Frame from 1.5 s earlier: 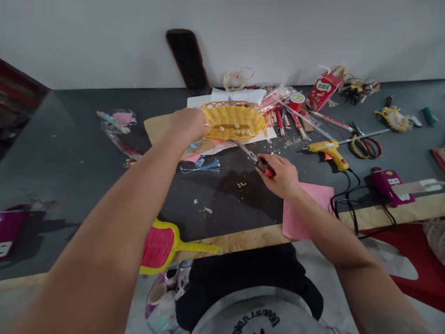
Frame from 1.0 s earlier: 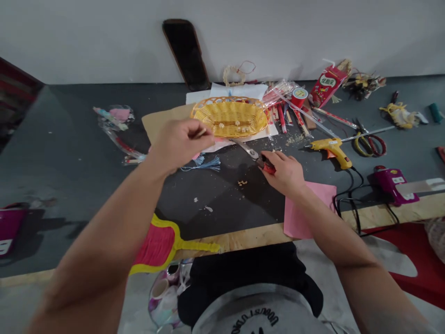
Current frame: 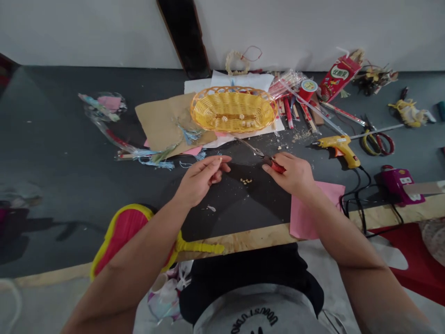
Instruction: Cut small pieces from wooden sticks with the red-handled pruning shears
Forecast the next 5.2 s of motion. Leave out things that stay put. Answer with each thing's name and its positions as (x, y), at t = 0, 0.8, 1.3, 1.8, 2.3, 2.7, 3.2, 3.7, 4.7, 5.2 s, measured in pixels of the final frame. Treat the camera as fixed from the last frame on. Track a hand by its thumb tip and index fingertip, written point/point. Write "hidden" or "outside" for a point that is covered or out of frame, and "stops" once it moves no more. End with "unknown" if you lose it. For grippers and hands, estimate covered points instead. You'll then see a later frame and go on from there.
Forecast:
red-handled pruning shears: (263, 156) (257, 167) (252, 173) (251, 174) (253, 177) (252, 176) (253, 179) (252, 175) (253, 178) (252, 180)
thin wooden stick: (220, 161) (216, 159) (222, 162) (222, 163) (224, 166) (223, 166) (225, 170) (224, 166) (225, 169) (226, 172)
left hand: (225, 161)/(230, 161) (222, 162)/(224, 162) (227, 165)/(229, 167) (230, 166)/(231, 169) (232, 171)/(234, 175) (233, 172)/(235, 176) (234, 176)/(235, 179) (236, 172)/(228, 174) (235, 177)/(227, 179) (236, 179)/(227, 182)
right hand: (265, 165)/(275, 171) (264, 175)/(261, 174) (259, 181)/(258, 177) (256, 183)/(255, 178) (265, 183)/(251, 165) (265, 181)/(251, 163) (266, 184)/(250, 167) (265, 181)/(251, 161) (265, 183)/(249, 161) (266, 185)/(249, 168)

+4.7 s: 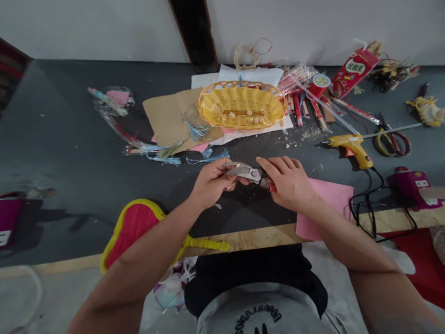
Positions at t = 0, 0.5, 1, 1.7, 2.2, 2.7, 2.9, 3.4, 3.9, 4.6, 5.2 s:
right hand: (272, 181)/(256, 159) (273, 183)/(256, 166) (271, 181)/(256, 159) (272, 183)/(255, 161) (273, 181)/(256, 158) (272, 184)/(256, 166) (273, 186)/(256, 168) (272, 182)/(256, 158) (273, 185)/(257, 168) (272, 183)/(256, 161) (271, 183)/(256, 162)

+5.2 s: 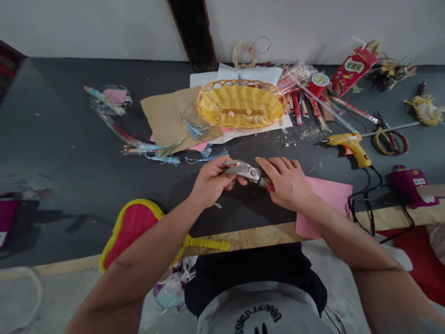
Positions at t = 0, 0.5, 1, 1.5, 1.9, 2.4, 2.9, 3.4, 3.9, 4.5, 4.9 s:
red-handled pruning shears: (258, 175) (258, 177) (259, 178) (267, 161) (279, 152) (280, 160) stops
thin wooden stick: (232, 165) (234, 169) (234, 168) (231, 161) (227, 158) (219, 155) (224, 162) (228, 163) (236, 170) stops
left hand: (244, 173)/(233, 173) (246, 176)/(234, 178) (244, 175)/(236, 179) (239, 159)/(233, 165) (240, 160)/(231, 164) (232, 156)/(223, 161) (239, 168)/(235, 165) (242, 168)/(237, 166) (249, 178)/(243, 179) (250, 178)/(242, 176) (251, 180)/(242, 180)
right hand: (271, 182)/(256, 161) (272, 183)/(255, 161) (273, 186)/(256, 172) (277, 169)/(267, 153) (277, 161)/(279, 145) (284, 149)/(277, 143) (270, 137)/(268, 138) (251, 173)/(248, 175) (248, 175)/(237, 173) (250, 176)/(246, 178) (253, 176)/(249, 182)

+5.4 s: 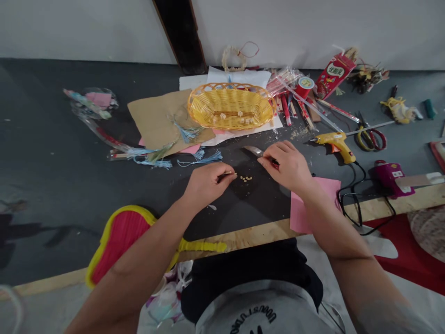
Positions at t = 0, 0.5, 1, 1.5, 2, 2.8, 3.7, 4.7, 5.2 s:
red-handled pruning shears: (266, 158) (268, 162) (269, 157) (272, 144) (249, 162) (245, 165) (270, 136) (242, 172) (243, 172)
thin wooden stick: (227, 174) (226, 172) (211, 156) (211, 153) (213, 154) (212, 155) (213, 154) (217, 160) (217, 159)
left hand: (234, 175)/(234, 178) (234, 172)/(232, 173) (216, 153)/(222, 158) (218, 154)/(220, 155) (220, 155)/(220, 158) (218, 154)/(215, 162) (218, 156)/(220, 158) (227, 166)/(222, 167) (223, 166)/(222, 165)
right hand: (260, 159)/(265, 165) (267, 171)/(273, 166) (275, 162)/(277, 165) (265, 170)/(265, 155) (262, 172)/(251, 170) (256, 174)/(246, 175) (265, 164)/(264, 158) (247, 191)/(248, 185) (251, 183)/(248, 181)

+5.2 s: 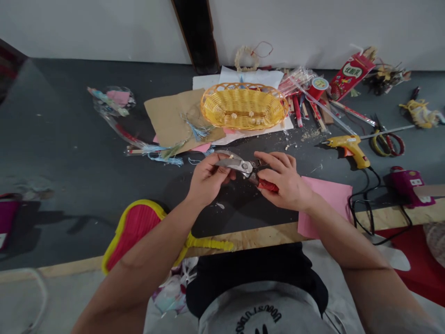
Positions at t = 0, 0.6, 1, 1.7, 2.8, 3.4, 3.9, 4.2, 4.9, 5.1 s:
left hand: (234, 165)/(233, 165) (235, 164)/(234, 164) (235, 165)/(233, 165) (239, 165)/(236, 166) (241, 164)/(237, 163) (240, 168)/(237, 169) (236, 167)/(234, 167) (238, 167)/(238, 173) (239, 165)/(236, 173) (239, 163)/(235, 170)
right hand: (261, 184)/(257, 181) (261, 184)/(257, 182) (261, 184)/(257, 178) (265, 184)/(251, 161) (267, 182)/(253, 158) (263, 186)/(251, 159) (265, 183)/(257, 178) (265, 184)/(255, 177) (263, 183)/(251, 167) (263, 177)/(252, 161)

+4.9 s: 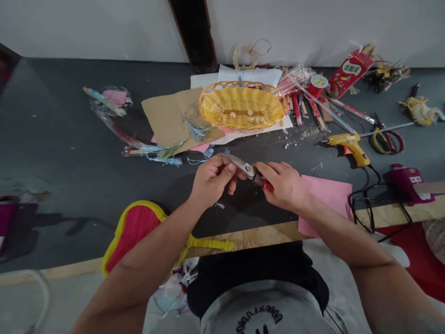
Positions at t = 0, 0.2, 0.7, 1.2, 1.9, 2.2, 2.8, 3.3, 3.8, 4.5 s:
red-handled pruning shears: (254, 173) (252, 168) (267, 153) (267, 150) (266, 151) (266, 151) (265, 160) (292, 133) (269, 154) (254, 166)
thin wooden stick: (227, 164) (228, 161) (208, 154) (203, 128) (237, 172) (240, 172) (219, 161) (226, 153) (224, 155) (221, 160)
left hand: (238, 164)/(235, 173) (238, 163)/(233, 170) (222, 153)/(221, 155) (206, 132)/(205, 130) (238, 171)/(239, 172) (242, 172)/(247, 174) (234, 164)/(235, 163) (232, 157)/(235, 152) (233, 157)/(230, 157) (230, 160)/(232, 160)
right hand: (263, 182)/(250, 166) (262, 177)/(251, 160) (268, 164)/(262, 149) (269, 162)/(262, 148) (268, 163)/(261, 149) (268, 162)/(261, 149) (265, 165)/(282, 173) (285, 150)/(288, 154) (271, 167)/(261, 161) (270, 173)/(258, 167)

